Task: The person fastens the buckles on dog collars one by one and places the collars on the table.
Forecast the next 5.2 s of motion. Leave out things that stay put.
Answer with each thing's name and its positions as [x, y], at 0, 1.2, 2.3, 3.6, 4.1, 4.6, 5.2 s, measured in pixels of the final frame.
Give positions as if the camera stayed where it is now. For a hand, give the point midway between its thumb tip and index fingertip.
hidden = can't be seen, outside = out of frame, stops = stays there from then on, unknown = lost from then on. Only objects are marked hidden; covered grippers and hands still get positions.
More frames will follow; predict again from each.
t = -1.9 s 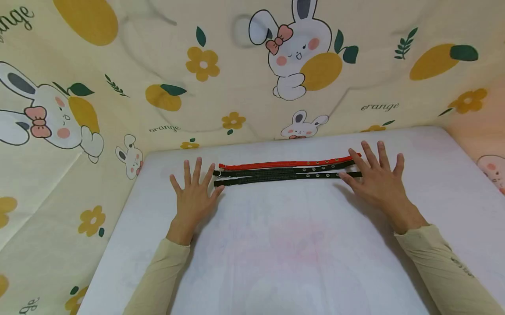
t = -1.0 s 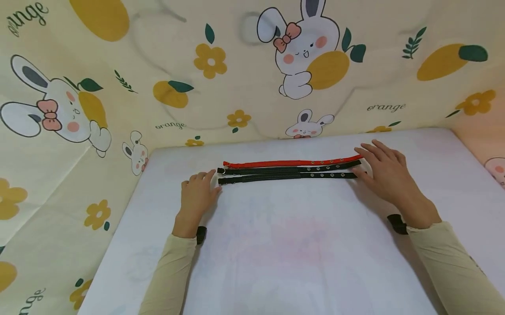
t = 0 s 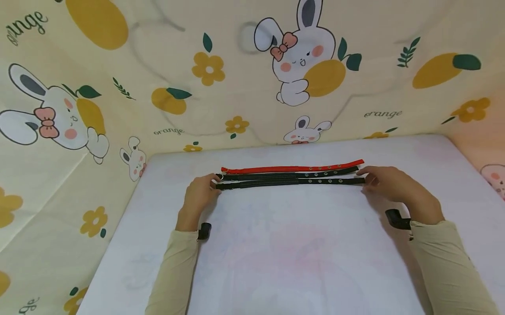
black dog collar with metal buckle: [290, 182] [282, 182] [281, 195] [280, 194] [280, 185] [280, 201] [284, 205]
left hand: [225, 187] [229, 177] [231, 167] [236, 167] [236, 155] [250, 158] [257, 164]
right hand: [364, 183] [337, 165] [332, 165] [329, 167] [323, 156] [312, 168] [307, 166]

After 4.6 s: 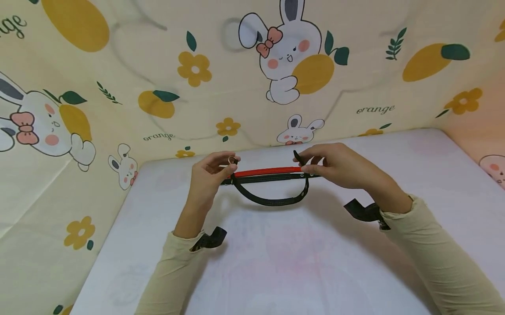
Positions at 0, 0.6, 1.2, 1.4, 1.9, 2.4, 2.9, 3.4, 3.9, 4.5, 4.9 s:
black dog collar with metal buckle: [273, 202] [277, 206] [281, 209] [282, 209] [281, 212] [282, 215] [280, 210] [279, 204] [287, 202] [288, 209] [287, 212]
left hand: [240, 159] [248, 164] [257, 169] [260, 170] [265, 176] [271, 180] [269, 178] [261, 171] [265, 174] [269, 176] [273, 179]
right hand: [305, 166] [299, 164] [293, 171] [292, 173] [285, 182] [282, 186] [282, 186] [288, 180] [288, 178] [286, 179] [283, 183]

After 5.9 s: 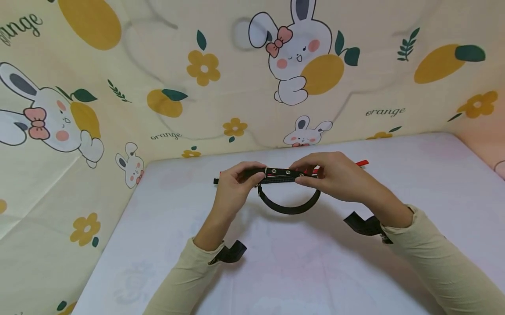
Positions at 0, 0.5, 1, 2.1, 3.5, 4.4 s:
black dog collar with metal buckle: [290, 210] [291, 210] [289, 215] [282, 203] [284, 213] [286, 212]
right hand: [298, 178] [297, 178] [289, 180] [295, 166] [289, 172] [291, 173]

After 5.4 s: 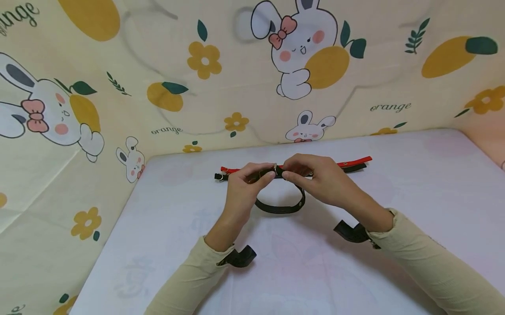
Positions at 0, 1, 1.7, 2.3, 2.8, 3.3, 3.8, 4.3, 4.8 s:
black dog collar with metal buckle: [281, 210] [287, 211] [293, 196] [292, 205] [290, 211] [291, 214] [291, 207] [292, 210] [288, 212]
left hand: [278, 169] [273, 165] [261, 159] [279, 170] [277, 172] [274, 171] [274, 168] stops
right hand: [286, 174] [287, 174] [292, 168] [289, 170] [288, 176] [290, 175] [292, 172] [296, 161] [294, 164]

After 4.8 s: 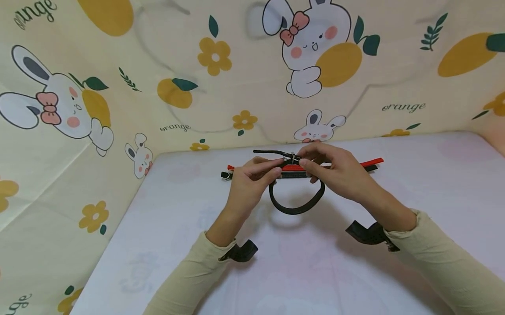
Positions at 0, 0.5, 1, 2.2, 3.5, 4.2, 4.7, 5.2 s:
black dog collar with metal buckle: [296, 211] [295, 206] [292, 201] [284, 203] [281, 202] [274, 201] [274, 197] [276, 202]
left hand: [286, 165] [284, 165] [279, 162] [274, 172] [279, 174] [278, 174] [278, 174] [281, 178]
right hand: [303, 162] [300, 162] [299, 164] [302, 166] [284, 167] [287, 164] [286, 170] [290, 178]

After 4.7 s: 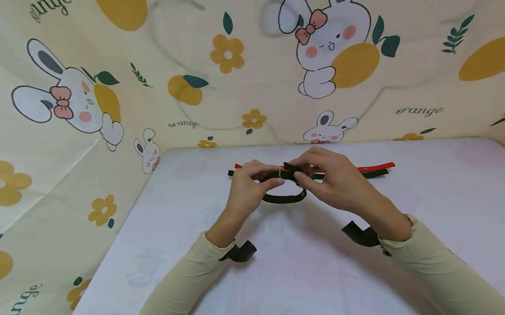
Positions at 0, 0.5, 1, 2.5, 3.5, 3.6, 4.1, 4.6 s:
black dog collar with metal buckle: [284, 199] [286, 204] [284, 203] [289, 200] [285, 197] [286, 198] [276, 200] [252, 212]
left hand: [288, 175] [291, 180] [290, 176] [272, 159] [270, 162] [271, 168] [262, 173] [240, 185]
right hand: [297, 173] [301, 181] [296, 179] [307, 161] [311, 166] [311, 166] [299, 174] [272, 191]

